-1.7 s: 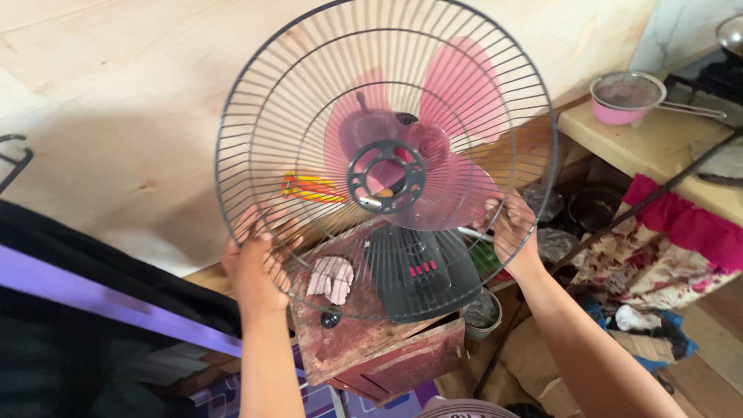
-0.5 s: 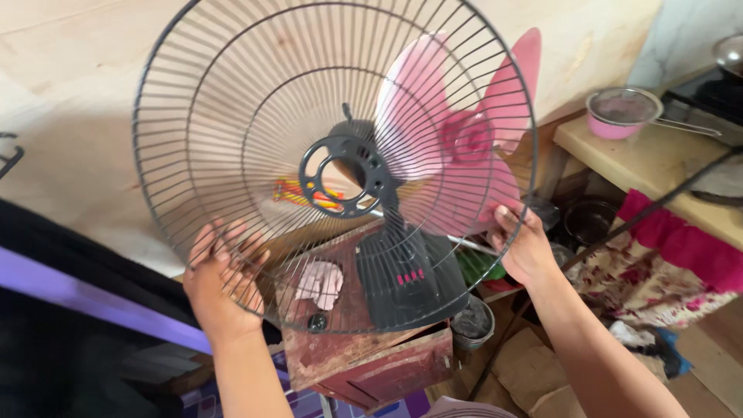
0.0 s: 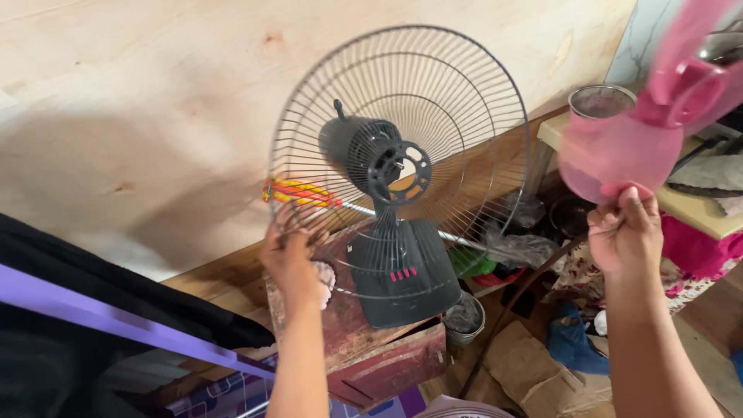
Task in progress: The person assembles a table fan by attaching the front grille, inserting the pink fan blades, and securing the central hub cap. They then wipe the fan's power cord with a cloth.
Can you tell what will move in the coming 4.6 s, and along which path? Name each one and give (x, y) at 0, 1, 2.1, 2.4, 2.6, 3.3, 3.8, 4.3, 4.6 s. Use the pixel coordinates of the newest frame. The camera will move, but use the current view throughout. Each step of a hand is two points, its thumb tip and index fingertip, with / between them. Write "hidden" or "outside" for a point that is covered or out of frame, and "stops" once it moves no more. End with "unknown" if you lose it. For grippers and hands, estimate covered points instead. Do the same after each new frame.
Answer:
black wire fan grille: (399, 173) (368, 155) (368, 149) (369, 157) (356, 157) (356, 162) (363, 151) (369, 154) (374, 151)
pink fan blades: (679, 95) (390, 167) (377, 167) (378, 175) (373, 171) (378, 194) (446, 189) (438, 182) (379, 284)
left hand: (302, 230)/(292, 203) (297, 237)/(286, 215) (319, 245)/(299, 215) (342, 249)/(307, 210) (337, 232)/(307, 200) (297, 223)/(291, 197) (290, 215)/(290, 193) (301, 224)/(298, 201) (287, 215)/(290, 192)
right hand: (632, 192)/(629, 193) (440, 211)/(434, 213) (392, 188)/(408, 141) (390, 180)/(422, 146) (391, 183)/(425, 151) (412, 203)/(448, 173) (450, 214)/(438, 221) (440, 206)/(431, 209) (398, 294)/(395, 283)

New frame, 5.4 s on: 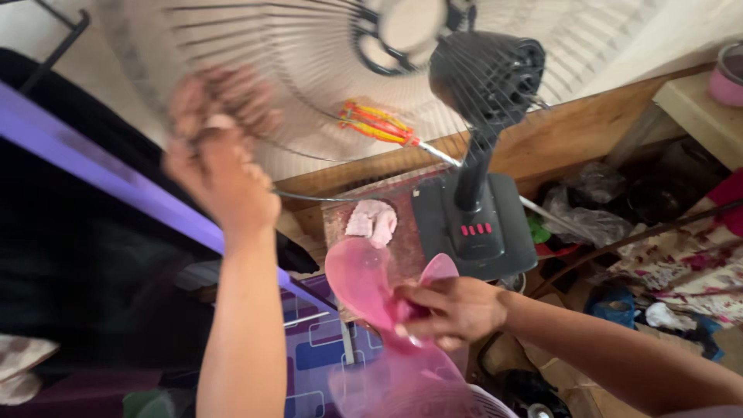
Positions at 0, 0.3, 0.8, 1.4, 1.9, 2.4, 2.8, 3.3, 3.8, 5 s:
black wire fan grille: (406, 26) (321, 77) (359, 209) (368, 212) (362, 214) stops
pink fan blades: (401, 313) (399, 239) (396, 222) (420, 243) stops
black plastic ring nut: (519, 89) (519, 89) (519, 89) (519, 89) (519, 89) (509, 108) (518, 115) (503, 116) (525, 107) (521, 112)
left hand: (227, 120)/(218, 72) (188, 178)/(183, 147) (301, 254)/(308, 251) (323, 253)/(324, 254) (305, 255)/(293, 263) (472, 168)/(463, 81) (490, 139)/(497, 64) (484, 149)/(491, 67) (490, 145)/(494, 66) (489, 143)/(485, 67)
right hand: (434, 330)/(404, 322) (414, 247)/(413, 233) (445, 247)/(436, 232) (543, 163)/(540, 152) (524, 104)/(548, 88) (490, 108)/(537, 103) (500, 131)/(535, 92) (493, 133)/(531, 84) (509, 111)/(544, 99) (502, 119)/(542, 89)

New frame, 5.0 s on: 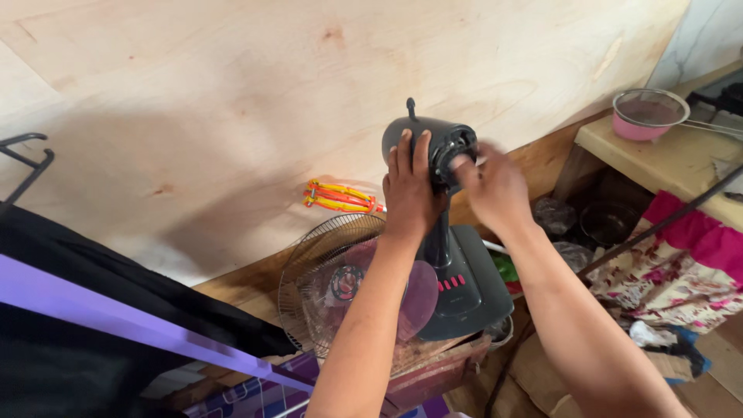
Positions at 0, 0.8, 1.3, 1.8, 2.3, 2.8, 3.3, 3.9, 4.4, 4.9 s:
left hand: (441, 190)/(421, 132) (444, 189)/(422, 129) (443, 195)/(424, 133) (439, 193)/(418, 133) (436, 191)/(414, 130) (436, 190)/(415, 130) (438, 190)/(417, 133) (442, 193)/(420, 132) (442, 192)/(416, 132) (447, 184)/(438, 137)
right hand: (447, 170)/(471, 141) (446, 178)/(466, 144) (451, 179)/(461, 134) (441, 169)/(476, 138) (440, 184)/(457, 141) (436, 187)/(457, 133) (439, 171)/(472, 138) (450, 173)/(474, 129) (450, 182)/(474, 128) (437, 162)/(462, 129)

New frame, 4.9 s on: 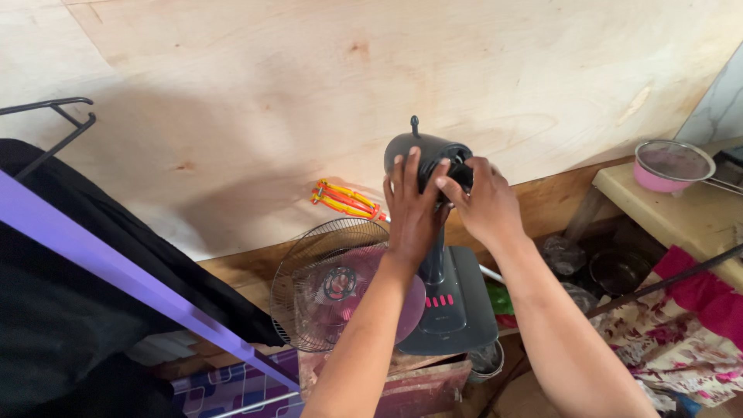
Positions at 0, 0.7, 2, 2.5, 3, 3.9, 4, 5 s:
black wire fan grille: (339, 282) (339, 282) (339, 282) (339, 282) (339, 282) (346, 308) (348, 301) (460, 188)
black plastic ring nut: (459, 176) (459, 180) (456, 186) (460, 219) (281, 327) (269, 415) (263, 417) (376, 295)
left hand: (447, 206)/(442, 160) (453, 214)/(436, 184) (447, 211)/(443, 169) (453, 242)/(441, 197) (277, 330)/(275, 320) (275, 385)/(282, 392) (270, 380)/(277, 388) (372, 262)/(362, 279)
right hand: (439, 183)/(468, 156) (461, 174)/(470, 173) (455, 210)/(464, 164) (459, 241)/(465, 210) (387, 289)/(398, 298) (441, 325)/(438, 315) (452, 318)/(450, 303) (554, 215)/(548, 204)

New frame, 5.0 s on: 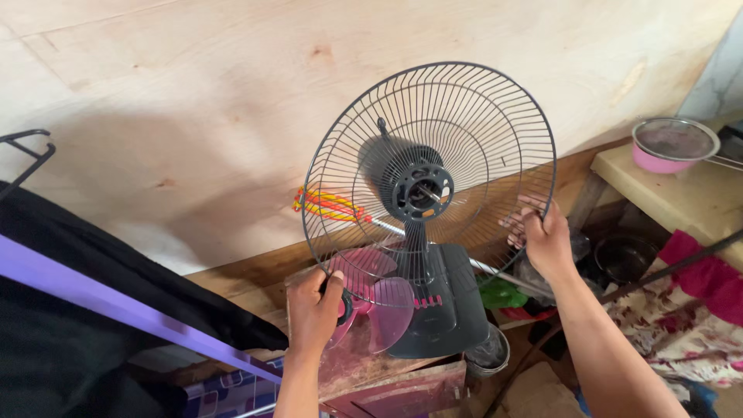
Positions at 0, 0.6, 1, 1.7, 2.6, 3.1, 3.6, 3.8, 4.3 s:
black wire fan grille: (423, 192) (418, 176) (415, 175) (413, 178) (418, 190) stops
black plastic ring nut: (342, 307) (356, 304) (362, 309) (362, 313) (352, 322) (427, 257) (437, 208) (437, 200) (428, 199)
left hand: (337, 274)/(329, 290) (353, 272)/(345, 287) (361, 274)/(356, 289) (360, 278)/(351, 299) (357, 301)/(343, 309) (433, 264)/(419, 227) (333, 164)/(331, 153) (383, 148)/(369, 131) (381, 152)/(383, 144)
right hand: (528, 209)/(523, 199) (510, 177)/(505, 173) (499, 167)/(492, 168) (502, 168)/(497, 166) (523, 164)/(543, 144) (441, 282)/(429, 236) (424, 228)/(450, 186) (421, 223)/(452, 182) (420, 222)/(435, 177)

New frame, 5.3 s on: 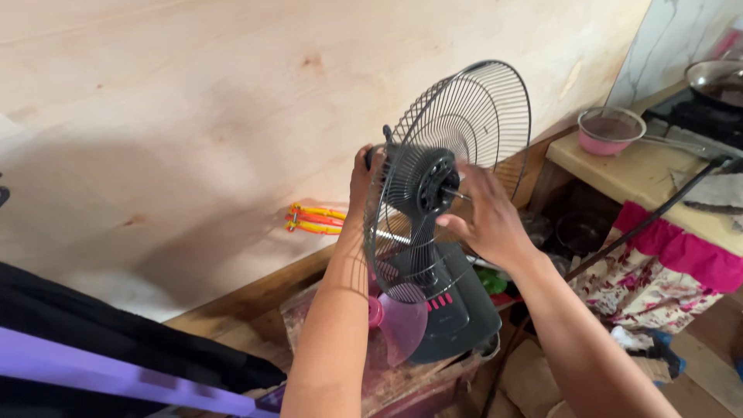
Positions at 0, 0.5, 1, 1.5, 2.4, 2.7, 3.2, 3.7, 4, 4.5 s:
right hand: (441, 222)/(463, 169) (432, 216)/(465, 163) (422, 211)/(460, 164) (426, 212)/(444, 165) (420, 205)/(456, 177) (431, 208)/(453, 174) (427, 191)/(454, 193) (425, 210)/(459, 173) (421, 204)/(457, 171) (427, 179)/(457, 164)

